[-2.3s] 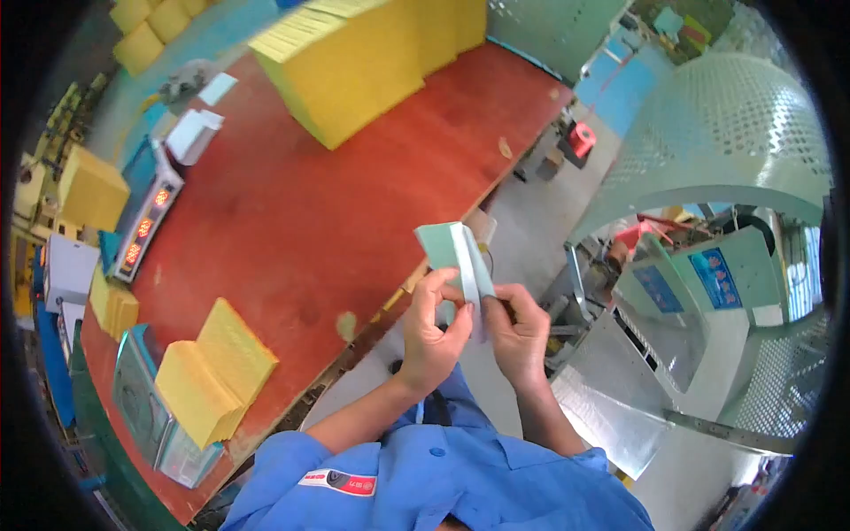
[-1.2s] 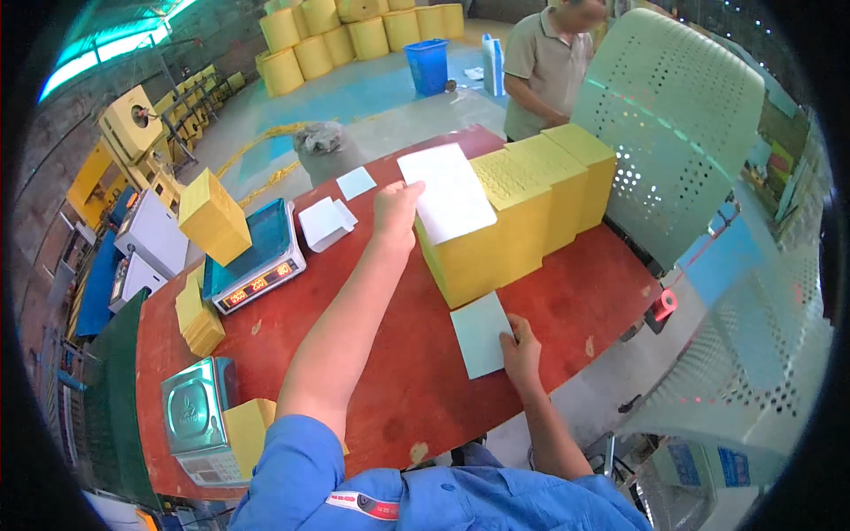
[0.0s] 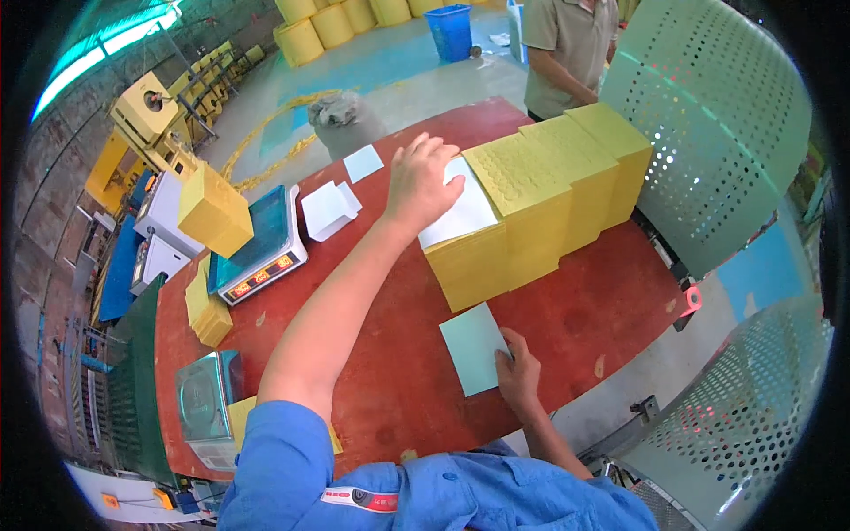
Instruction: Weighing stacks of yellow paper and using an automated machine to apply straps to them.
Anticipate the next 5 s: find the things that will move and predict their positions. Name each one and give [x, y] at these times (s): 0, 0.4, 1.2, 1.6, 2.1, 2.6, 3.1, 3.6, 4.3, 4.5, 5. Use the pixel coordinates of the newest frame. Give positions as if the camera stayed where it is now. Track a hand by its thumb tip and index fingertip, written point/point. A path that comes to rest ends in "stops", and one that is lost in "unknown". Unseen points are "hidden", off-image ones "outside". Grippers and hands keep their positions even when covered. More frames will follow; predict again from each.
yellow paper stack: [464, 252] [463, 249] [460, 288] [438, 440] [416, 455] outside outside outside outside outside outside
white paper sheet: [460, 210] [460, 209] [450, 251] [403, 436] [359, 406] outside hidden hidden hidden outside hidden
white paper sheet: [475, 349] [475, 351] [474, 358] [480, 475] [445, 507] outside outside hidden hidden hidden hidden
left hand: [457, 179]/[453, 150] [450, 188]/[439, 174] [454, 212]/[446, 209] [440, 402]/[455, 374] [380, 387]/[402, 371] outside outside outside outside outside outside
right hand: [502, 353]/[507, 331] [499, 356]/[505, 334] [504, 342]/[502, 332] [490, 463]/[485, 463] [453, 510]/[459, 492] outside outside outside outside outside outside

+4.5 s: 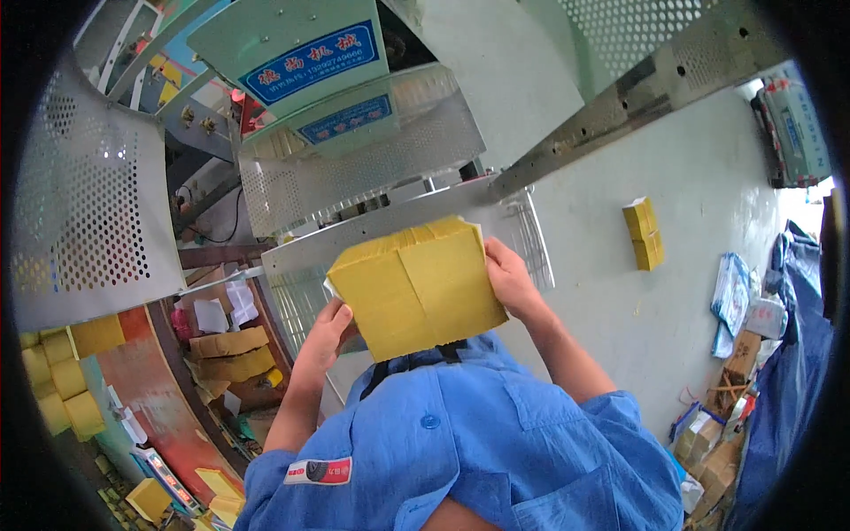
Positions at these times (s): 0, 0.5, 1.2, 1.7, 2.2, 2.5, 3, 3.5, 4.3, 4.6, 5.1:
yellow paper stack: [418, 288] [428, 221] [428, 212] [435, 210] [443, 208] [444, 205] [423, 247] [422, 245] [418, 204] [413, 199] [412, 184]
left hand: [346, 302]/[359, 293] [401, 293]/[376, 245] [422, 267]/[387, 231] [429, 265]/[396, 235] [417, 267]/[393, 236] [416, 268]/[379, 227] [373, 257]/[366, 246] [337, 255]/[355, 254] [354, 206]/[357, 184] [350, 210]/[348, 186] [350, 196]/[343, 173]
right hand: [480, 253]/[472, 249] [495, 210]/[491, 197] [468, 230]/[479, 156] [443, 234]/[438, 162] [530, 240]/[531, 200] [513, 230]/[513, 201] [481, 236]/[482, 225] [498, 219]/[484, 221] [482, 193]/[473, 164] [473, 180]/[465, 151] [490, 173]/[477, 154]

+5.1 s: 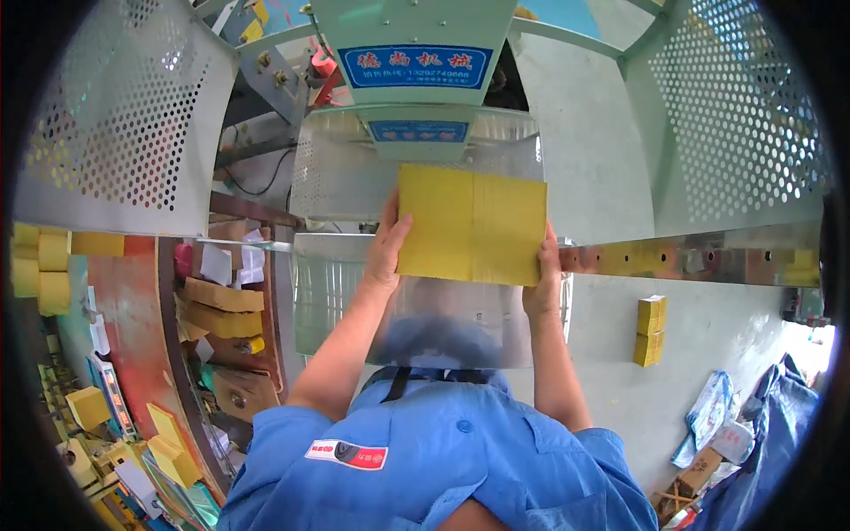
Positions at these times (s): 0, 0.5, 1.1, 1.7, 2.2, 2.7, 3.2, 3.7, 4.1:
yellow paper stack: [471, 226] [471, 218] [478, 220] [492, 218] [465, 253] [430, 329] [446, 323] [508, 372] [582, 441]
left hand: [410, 216]/[407, 188] [417, 217]/[411, 190] [420, 220]/[419, 201] [444, 215]/[452, 204] [408, 269]/[410, 250] [350, 349]/[367, 345] [374, 299]/[389, 297] [482, 316]/[491, 323] [611, 410]/[603, 411]
right hand: [549, 244]/[539, 218] [543, 233]/[529, 204] [546, 238]/[535, 209] [552, 233]/[538, 211] [537, 262]/[525, 234] [525, 335]/[521, 330] [520, 327]/[519, 321] [557, 384]/[553, 375] [593, 459]/[591, 452]

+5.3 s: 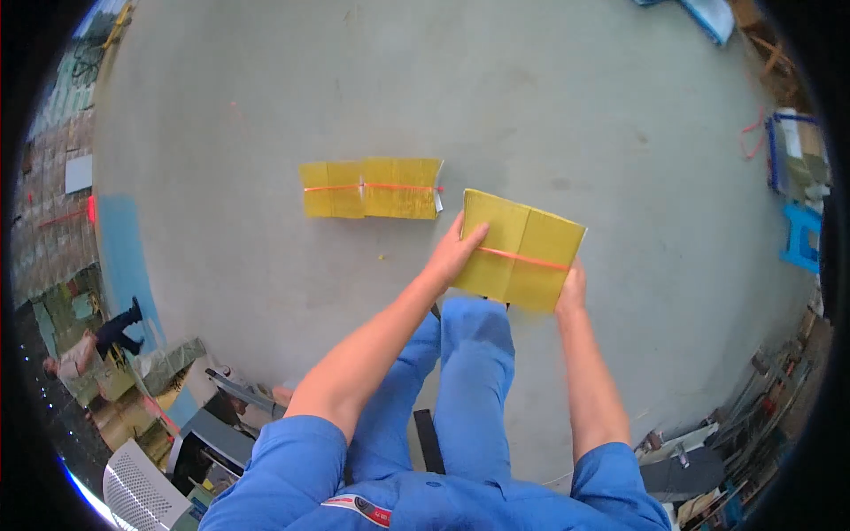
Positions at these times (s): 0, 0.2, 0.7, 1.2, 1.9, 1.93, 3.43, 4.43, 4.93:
yellow paper stack: [518, 251] [486, 216] [475, 208] [477, 202] [480, 198] [480, 198] hidden hidden hidden
left hand: [485, 227]/[476, 215] [454, 193]/[444, 192] [450, 211]/[434, 210] [441, 209]/[434, 202] [444, 219]/[432, 199] [441, 226]/[428, 204] outside outside outside
right hand: [567, 251]/[552, 244] [531, 204]/[520, 201] [516, 192]/[508, 195] [518, 185]/[507, 192] [523, 180]/[512, 186] [524, 182]/[514, 188] outside outside outside

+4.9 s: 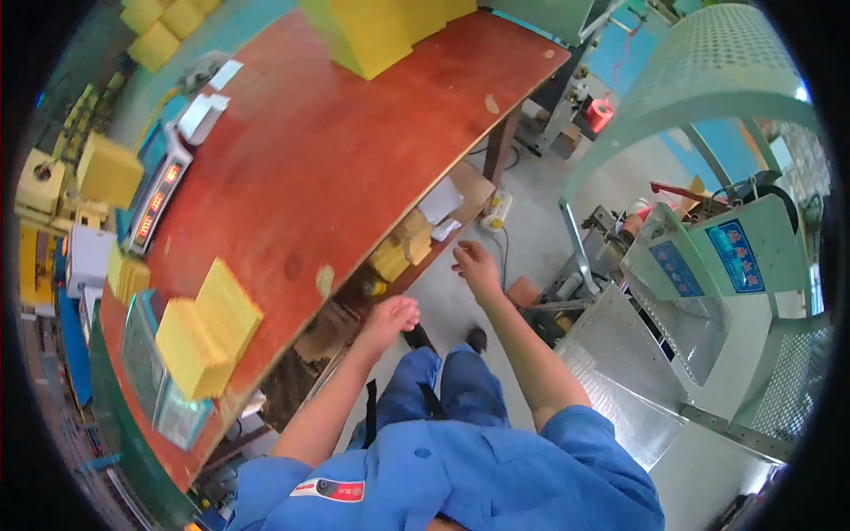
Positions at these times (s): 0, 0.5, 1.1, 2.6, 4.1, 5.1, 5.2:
white paper sheet: hidden hidden hidden hidden hidden [456, 245] [433, 238]
left hand: [410, 307]/[415, 308] [438, 205]/[437, 204] [445, 186]/[448, 195] [438, 194]/[438, 199] [427, 197]/[423, 194] [459, 276]/[448, 272] [431, 271]/[423, 261]
right hand: [454, 253]/[457, 246] [456, 211]/[464, 207] [455, 211]/[458, 206] [455, 203]/[453, 201] [451, 199]/[445, 190] [517, 257]/[523, 266] [510, 248]/[518, 261]

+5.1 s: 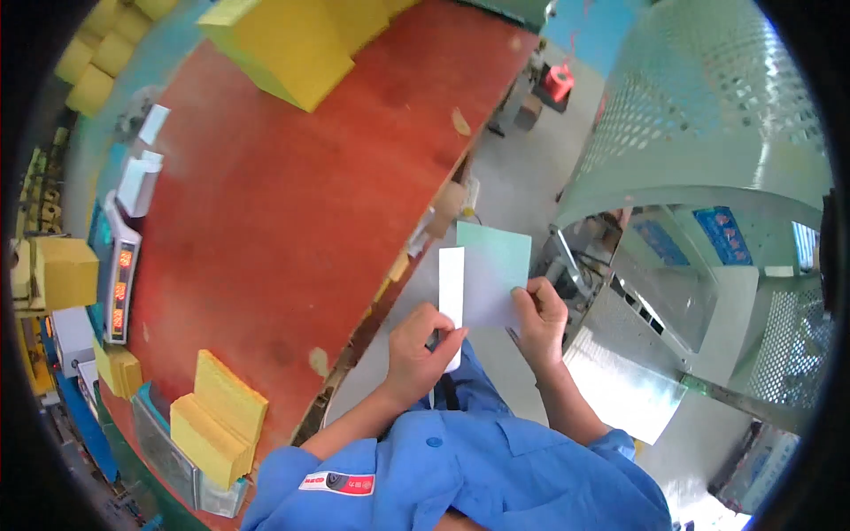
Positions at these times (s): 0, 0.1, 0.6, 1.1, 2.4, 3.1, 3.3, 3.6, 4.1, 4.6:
yellow paper stack: [272, 53] [272, 53] [272, 53] [272, 53] [305, 61] [355, 224] [376, 274] [338, 297] [579, 381] [589, 386]
white paper sheet: [452, 303] [430, 317] [162, 33] [259, 21] [279, 24] [299, 233] [327, 314] [258, 296] [580, 366] hidden
white paper sheet: [494, 273] [483, 282] [350, 163] [336, 145] [341, 112] [443, 287] [423, 278] [432, 345] [632, 425] [647, 411]
left hand: [460, 334]/[449, 335] [434, 349]/[426, 346] [133, 78]/[128, 60] [227, 32]/[230, 35] [254, 3]/[244, 11] [280, 163]/[281, 120] [308, 242]/[302, 173] [272, 282]/[259, 220] [588, 379]/[582, 345] [587, 369]/[586, 343]
right hand: [513, 295]/[521, 305] [508, 297]/[517, 310] [383, 142]/[380, 130] [360, 125]/[358, 122] [364, 88]/[362, 84] [446, 267]/[435, 256] [428, 294]/[411, 275] [464, 342]/[451, 315] [644, 424]/[641, 407] [653, 413]/[648, 402]

